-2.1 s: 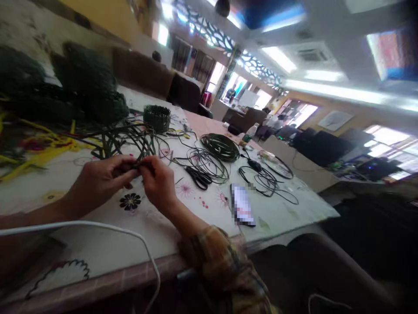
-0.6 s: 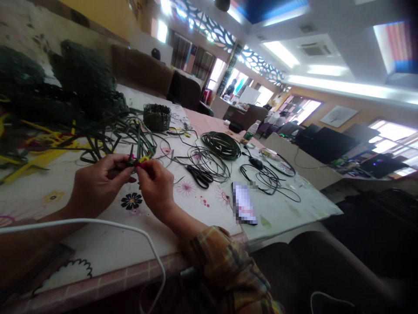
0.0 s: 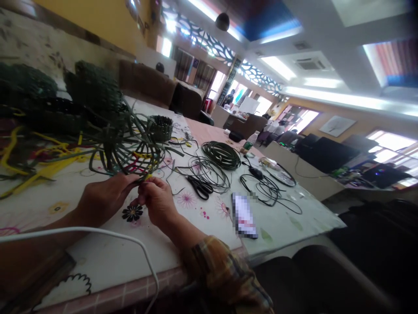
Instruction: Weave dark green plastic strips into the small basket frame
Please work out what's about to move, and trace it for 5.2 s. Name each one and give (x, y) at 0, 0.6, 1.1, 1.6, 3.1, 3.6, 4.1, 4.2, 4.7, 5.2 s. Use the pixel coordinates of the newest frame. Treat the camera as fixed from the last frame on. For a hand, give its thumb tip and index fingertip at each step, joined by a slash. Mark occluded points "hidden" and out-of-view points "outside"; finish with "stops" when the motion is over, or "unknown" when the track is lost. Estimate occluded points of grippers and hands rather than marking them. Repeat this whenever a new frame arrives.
left hand: (132, 184)/(138, 177) (132, 186)/(140, 179) (134, 180)/(134, 175) (133, 177)/(131, 171) (129, 175)/(129, 167) (136, 177)/(135, 170) (126, 173)/(124, 164) (128, 175)/(127, 167) (137, 186)/(138, 179) (137, 186)/(139, 180)
right hand: (141, 188)/(143, 186) (141, 188)/(142, 187) (138, 186)/(142, 184) (139, 180)/(139, 178) unknown

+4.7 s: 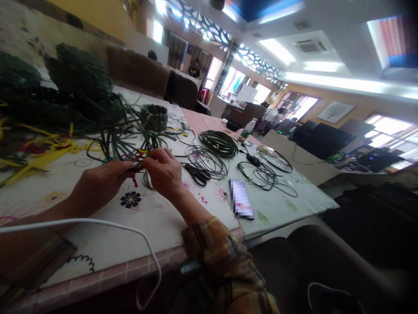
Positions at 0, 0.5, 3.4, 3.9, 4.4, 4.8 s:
unfinished green strip basket: (132, 153) (132, 155) (139, 149) (138, 150) (135, 153) (124, 149)
right hand: (146, 161)/(142, 165) (146, 162)/(144, 168) (134, 176)/(132, 167) (133, 176)/(128, 169) (143, 164)/(140, 169) (137, 163)/(135, 167)

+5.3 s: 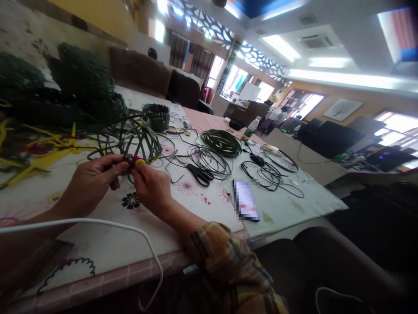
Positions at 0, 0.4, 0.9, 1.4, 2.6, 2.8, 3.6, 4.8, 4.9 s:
left hand: (130, 165)/(130, 161) (132, 166)/(130, 163) (128, 163)/(127, 162) (132, 165)/(129, 163) (111, 146)/(117, 142) unknown
right hand: (130, 172)/(132, 177) (129, 173)/(132, 180) (130, 172)/(134, 178) (132, 167)/(139, 176) (140, 165)/(144, 168) stops

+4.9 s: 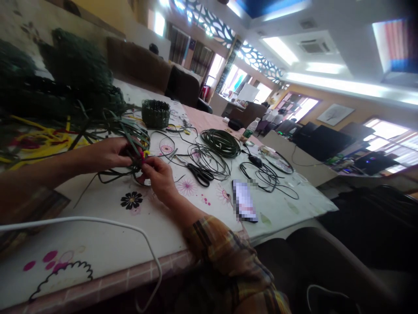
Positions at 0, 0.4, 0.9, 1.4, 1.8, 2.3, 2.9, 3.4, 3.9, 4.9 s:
left hand: (135, 162)/(140, 159) (136, 157)/(140, 154) (146, 160)/(141, 156) (146, 158)/(143, 159) (146, 159)/(142, 160) (145, 157)/(141, 157) (147, 166)/(141, 166) stops
right hand: (139, 165)/(142, 167) (141, 164)/(144, 166) (143, 161)/(145, 165) (146, 159)/(144, 163) (142, 160)/(144, 163) (145, 159)/(144, 161) (151, 158)/(146, 161) (152, 158)/(148, 160) (150, 162)/(148, 166) (146, 163)/(142, 163)

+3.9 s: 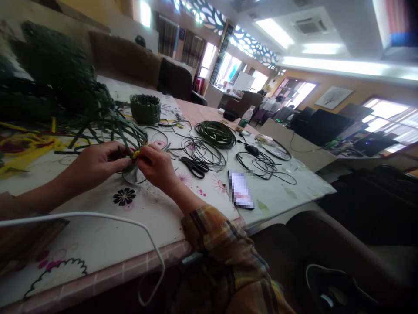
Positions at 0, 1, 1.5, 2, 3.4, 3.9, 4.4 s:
unfinished green strip basket: (127, 147) (120, 152) (121, 153) (120, 153) (124, 154) stops
right hand: (140, 158)/(137, 161) (135, 159)/(131, 159) (134, 161)/(132, 163) (133, 159)/(135, 158) (141, 160)/(134, 152) stops

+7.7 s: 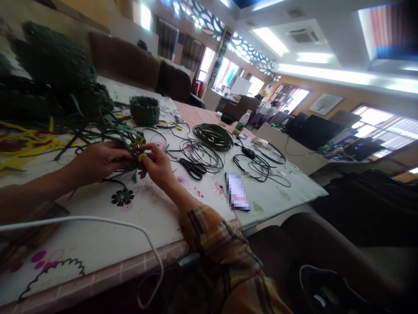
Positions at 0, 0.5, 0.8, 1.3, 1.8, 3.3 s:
left hand: (130, 162)/(135, 163) (133, 165)/(136, 162) (132, 164)/(136, 165) (134, 167)/(137, 164) (129, 163)/(125, 165) (135, 158)/(137, 158)

